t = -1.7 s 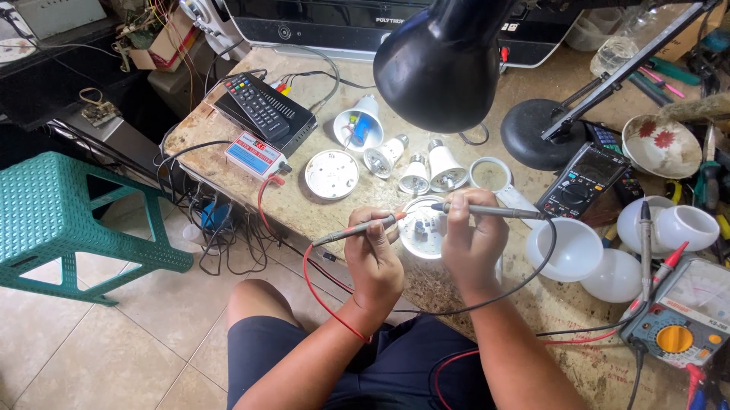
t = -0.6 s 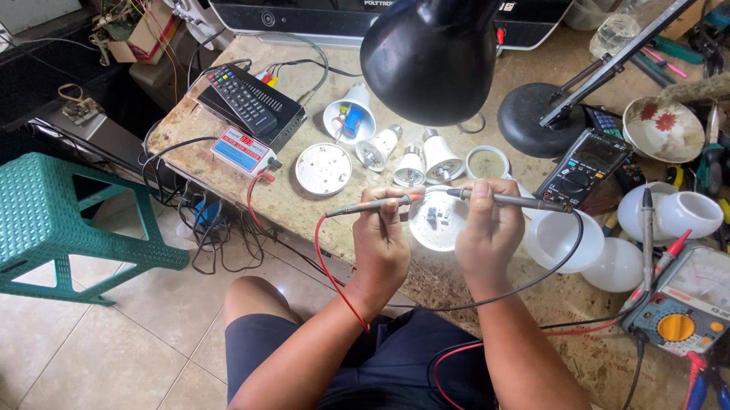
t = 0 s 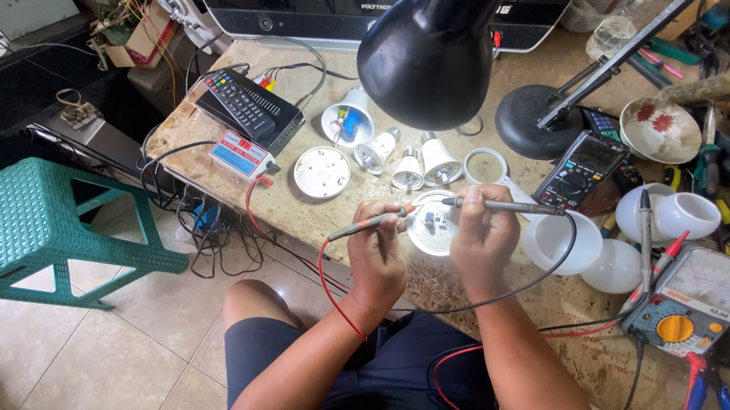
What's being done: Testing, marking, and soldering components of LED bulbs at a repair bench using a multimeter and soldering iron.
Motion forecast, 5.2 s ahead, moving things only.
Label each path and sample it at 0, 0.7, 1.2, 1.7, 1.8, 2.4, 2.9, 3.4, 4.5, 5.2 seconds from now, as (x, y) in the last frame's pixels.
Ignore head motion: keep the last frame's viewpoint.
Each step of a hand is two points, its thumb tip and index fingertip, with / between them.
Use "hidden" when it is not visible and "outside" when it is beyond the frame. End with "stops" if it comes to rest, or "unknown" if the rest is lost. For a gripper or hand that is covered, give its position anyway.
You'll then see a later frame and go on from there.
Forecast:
right hand: (477, 193)/(462, 204) (481, 192)/(466, 203) (480, 192)/(466, 204) (480, 192)/(464, 201) (481, 193)/(465, 202) (483, 190)/(466, 201) (481, 191)/(465, 201) (479, 191)/(462, 201) (493, 199)/(475, 199) (487, 198)/(469, 202)

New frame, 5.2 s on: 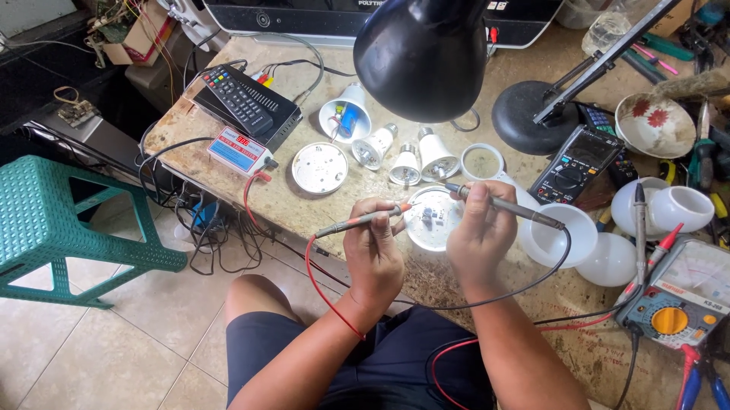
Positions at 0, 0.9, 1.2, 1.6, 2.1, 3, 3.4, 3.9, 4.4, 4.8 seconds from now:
grey test probe with red lead: (362, 221) (370, 255) (377, 249) (374, 240) (376, 230) (379, 223) (381, 223) (381, 222) (376, 215) (376, 215)
left hand: (380, 214)/(395, 209) (384, 252)/(398, 233) (392, 246)/(405, 231) (394, 237)/(404, 223) (397, 225)/(407, 211) (398, 214)/(408, 208) stops

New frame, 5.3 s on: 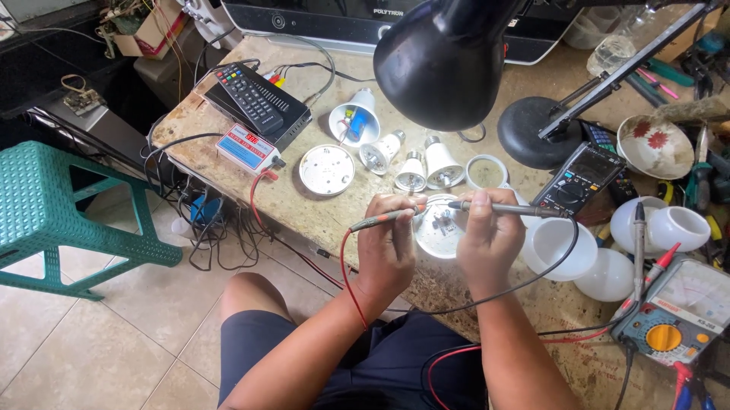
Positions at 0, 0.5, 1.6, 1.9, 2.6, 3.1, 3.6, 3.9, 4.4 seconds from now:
grey test probe with red lead: (386, 218) (385, 219) (372, 223) (375, 223) (376, 218) (378, 218) (379, 218) (377, 217) (361, 225)
left hand: (408, 213)/(415, 210) (405, 214)/(414, 212) (390, 217)/(403, 214) (396, 218)/(406, 215) (394, 213)/(405, 208) (396, 213)/(408, 210) (395, 214)/(408, 209) (394, 211)/(406, 208) (380, 219)/(385, 204)

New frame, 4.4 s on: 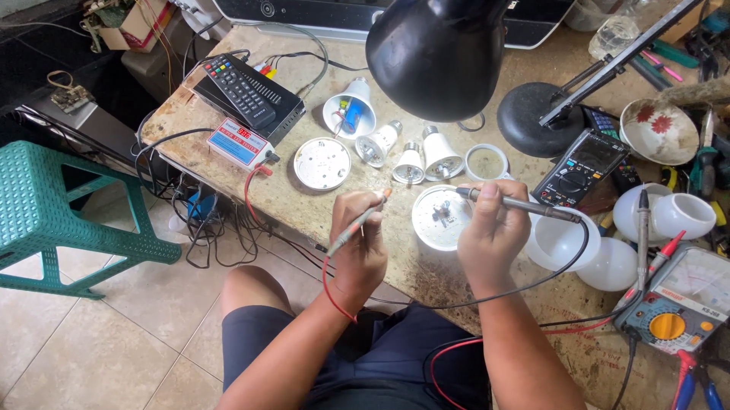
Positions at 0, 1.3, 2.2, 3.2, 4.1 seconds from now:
grey test probe with red lead: (358, 222) hidden hidden (388, 224) (388, 224)
grey test probe with black lead: (519, 205) (472, 230) (467, 260) stops
large white LED bulb with exposed board: (441, 218) (407, 215) (432, 224) (439, 231) (444, 236)
white marker with red end: hidden outside outside (570, 332) (504, 238)
translucent pink marker cap: hidden outside outside (520, 281) (520, 281)
left hand: (378, 214)/(383, 199) (442, 246)/(421, 206) (451, 254)/(427, 210) (438, 255)/(422, 209) (439, 257)/(428, 214)
right hand: (497, 186)/(479, 194) (477, 233)/(472, 231) outside (567, 344)/(568, 315) (456, 220)/(464, 215)

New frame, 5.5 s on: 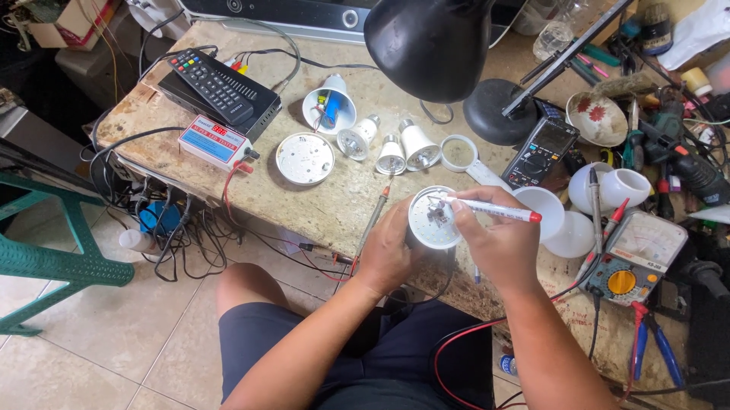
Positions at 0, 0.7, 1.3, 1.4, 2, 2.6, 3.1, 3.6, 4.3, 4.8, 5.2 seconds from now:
large white LED bulb with exposed board: (437, 218) (423, 209) (422, 209) (424, 210) (430, 211) (431, 212) (432, 213) (433, 214) (435, 213) (438, 221) (427, 216)
white marker with red end: (490, 208) (555, 272) (545, 298) (546, 297) (535, 237) (513, 204) (516, 206) (510, 215) (542, 173) (463, 183) (463, 183)
translucent pink marker cap: (511, 249) (511, 249) (511, 249) (511, 249) (511, 249) (488, 220) (490, 221) (490, 226) (516, 188) (481, 203) (481, 201)
left hand: (437, 238)/(421, 196) (425, 234)/(399, 189) (426, 235)/(400, 188) (427, 236)/(400, 187) (432, 234)/(414, 195) (426, 236)/(411, 196) (425, 238)/(412, 196) (426, 238)/(413, 195) (427, 238)/(417, 197) (435, 239)/(426, 198) (428, 238)/(407, 191)
right hand: (453, 204)/(457, 198) (527, 258)/(531, 246) (527, 292)/(533, 282) (527, 288)/(534, 277) (516, 233)/(523, 234) (498, 214)/(516, 222) (501, 214)/(519, 223) (499, 223)/(517, 231) (525, 187)/(526, 177) (485, 180)/(489, 153) (499, 252)/(497, 240)

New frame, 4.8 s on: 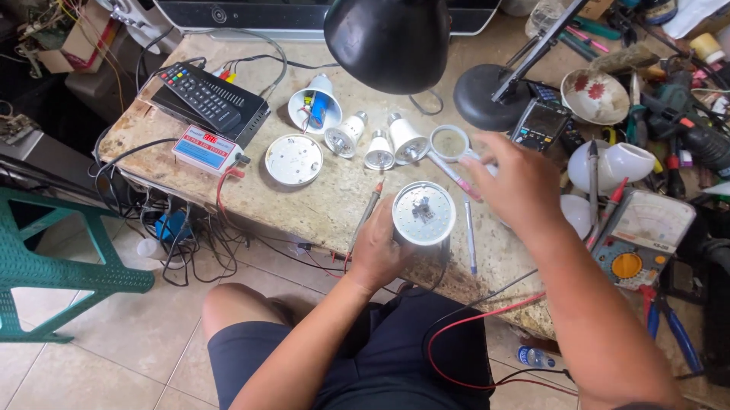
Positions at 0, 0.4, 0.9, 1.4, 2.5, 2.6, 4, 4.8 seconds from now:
grey test probe with red lead: (370, 208) (370, 208) (370, 208) (370, 208) (348, 217) (345, 215) (390, 218) (385, 218)
grey test probe with black lead: (445, 233) (445, 233) (478, 212) (464, 177) (466, 170) (468, 170) (468, 166) (491, 161)
large white LED bulb with exposed board: (423, 213) (413, 209) (415, 205) (425, 208) (437, 196) (438, 197) (440, 191) (436, 183)
left hand: (422, 231)/(410, 191) (417, 231)/(392, 185) (422, 230)/(394, 188) (425, 226)/(409, 187) (363, 222)/(360, 201) (361, 223)/(365, 206) (420, 199)/(416, 179) (412, 199)/(412, 184)
right hand: (469, 169)/(472, 141) (490, 241)/(487, 229) (474, 232)/(474, 222) (461, 170)/(437, 160) (466, 155)/(436, 157) (468, 157)/(437, 159) (465, 157)/(446, 145) (462, 150)/(455, 147)

